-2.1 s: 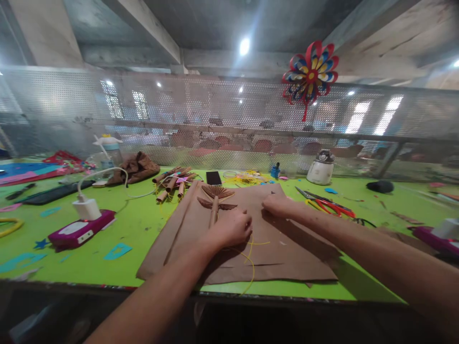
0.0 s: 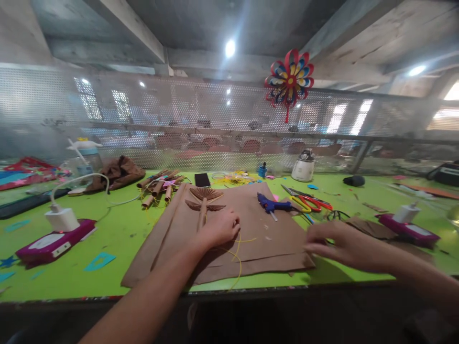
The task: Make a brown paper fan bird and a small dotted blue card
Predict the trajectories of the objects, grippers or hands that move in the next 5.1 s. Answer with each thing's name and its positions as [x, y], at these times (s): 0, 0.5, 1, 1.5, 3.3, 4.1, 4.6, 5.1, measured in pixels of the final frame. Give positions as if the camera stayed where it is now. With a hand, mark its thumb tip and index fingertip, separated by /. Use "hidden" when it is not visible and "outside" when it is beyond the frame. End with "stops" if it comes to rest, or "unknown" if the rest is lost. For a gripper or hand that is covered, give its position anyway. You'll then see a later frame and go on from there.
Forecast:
left hand: [239, 225]/[238, 228] [240, 227]/[239, 228] [239, 225]/[238, 227] [261, 212]/[258, 216] [218, 207]/[219, 212] [232, 223]/[229, 227] stops

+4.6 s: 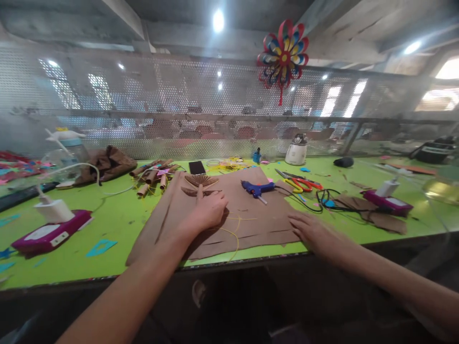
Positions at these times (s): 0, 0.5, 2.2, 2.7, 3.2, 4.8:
right hand: [299, 232]/[292, 232] [244, 212]/[245, 214] [236, 207]/[241, 214] [238, 204]/[240, 212] [233, 202]/[234, 204] [305, 175]/[309, 183]

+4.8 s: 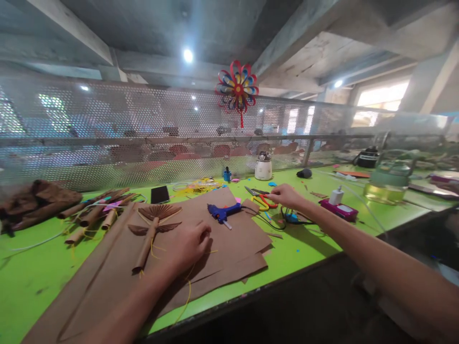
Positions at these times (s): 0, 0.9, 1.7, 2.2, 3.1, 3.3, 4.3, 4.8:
blue hot glue gun: [222, 212] [222, 212] [222, 212] [222, 212] [221, 217] [217, 219] [212, 219] [209, 222]
left hand: [208, 235]/[210, 238] [214, 246]/[214, 250] [212, 245]/[212, 251] [216, 245]/[214, 251] [221, 250]/[218, 251] [230, 258]/[225, 252] [224, 248]/[217, 252] [218, 249]/[213, 256]
right hand: [267, 196]/[272, 204] [235, 193]/[236, 190] [234, 199]/[235, 197] [238, 197]/[240, 197] [238, 209]/[238, 211] [235, 210]/[237, 213] [231, 212]/[230, 211] [247, 199]/[245, 205]

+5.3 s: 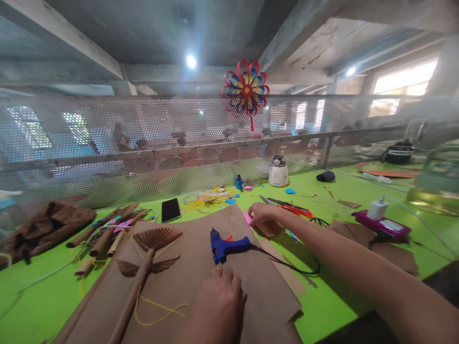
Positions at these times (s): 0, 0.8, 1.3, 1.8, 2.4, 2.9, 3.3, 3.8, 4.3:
pink paper square: [248, 218] [259, 209] [245, 222] [229, 261] [237, 267] [237, 268] [230, 259] [239, 258] [234, 263]
small brown paper scrap: [274, 226] [286, 222] hidden hidden [297, 245] stops
left hand: [240, 289]/[238, 295] [242, 293]/[237, 294] [236, 255]/[238, 264] [219, 246]/[230, 250] [229, 251]/[238, 263] [228, 250]/[234, 254] [222, 247]/[228, 253] [231, 249]/[234, 253] [222, 246]/[225, 247]
right hand: [253, 226]/[253, 220] [268, 193]/[268, 192] [259, 205]/[262, 204] [254, 215]/[252, 228] [240, 238]/[249, 247] [251, 223]/[248, 220] [268, 202]/[268, 201] [251, 223]/[258, 233] [240, 237]/[240, 237]

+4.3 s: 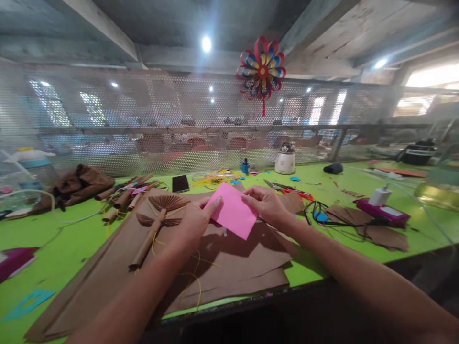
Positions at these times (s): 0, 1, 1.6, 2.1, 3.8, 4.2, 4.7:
pink paper square: [234, 210] [233, 208] [236, 209] [237, 210] [245, 185] [249, 192] [249, 192]
left hand: [225, 201]/[227, 206] [232, 208]/[229, 211] [233, 211]/[232, 212] [236, 214]/[233, 216] [241, 238]/[239, 246] [248, 248]/[242, 253] [249, 301]/[245, 272]
right hand: [241, 198]/[241, 201] [245, 195]/[256, 207] [244, 199]/[245, 201] [245, 193]/[250, 204] [246, 177]/[247, 176] [241, 178]/[242, 176] [258, 207]/[269, 215]

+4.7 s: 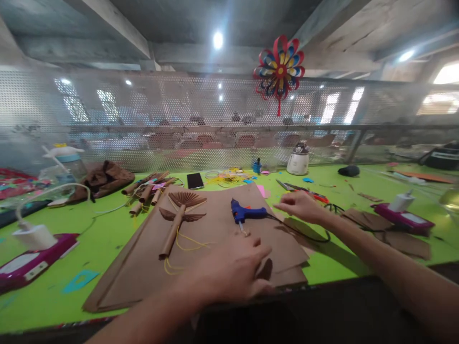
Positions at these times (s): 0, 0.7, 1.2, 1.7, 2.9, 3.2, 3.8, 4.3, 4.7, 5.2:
light blue paper sheet: hidden hidden hidden hidden hidden hidden [250, 237] [238, 244] [264, 268] [284, 305]
stack of large brown paper sheets: [204, 247] [204, 247] [214, 238] [207, 240] [206, 233] [205, 233] [203, 234] [204, 231] [204, 233] [205, 239]
left hand: [274, 292]/[267, 265] [243, 296]/[237, 278] [220, 254]/[222, 263] [217, 253]/[217, 261] [215, 235]/[215, 236] [215, 235]/[218, 235] [233, 271]/[231, 235] [203, 253]/[216, 236] [210, 256]/[219, 249] [214, 261]/[223, 254]
right hand: [276, 206]/[286, 214] [301, 281]/[298, 280] [293, 239]/[285, 240] [293, 206]/[296, 217] [271, 243]/[272, 243] [272, 237]/[271, 244] [261, 235]/[257, 232] [267, 244]/[265, 246] [315, 304]/[307, 313] outside

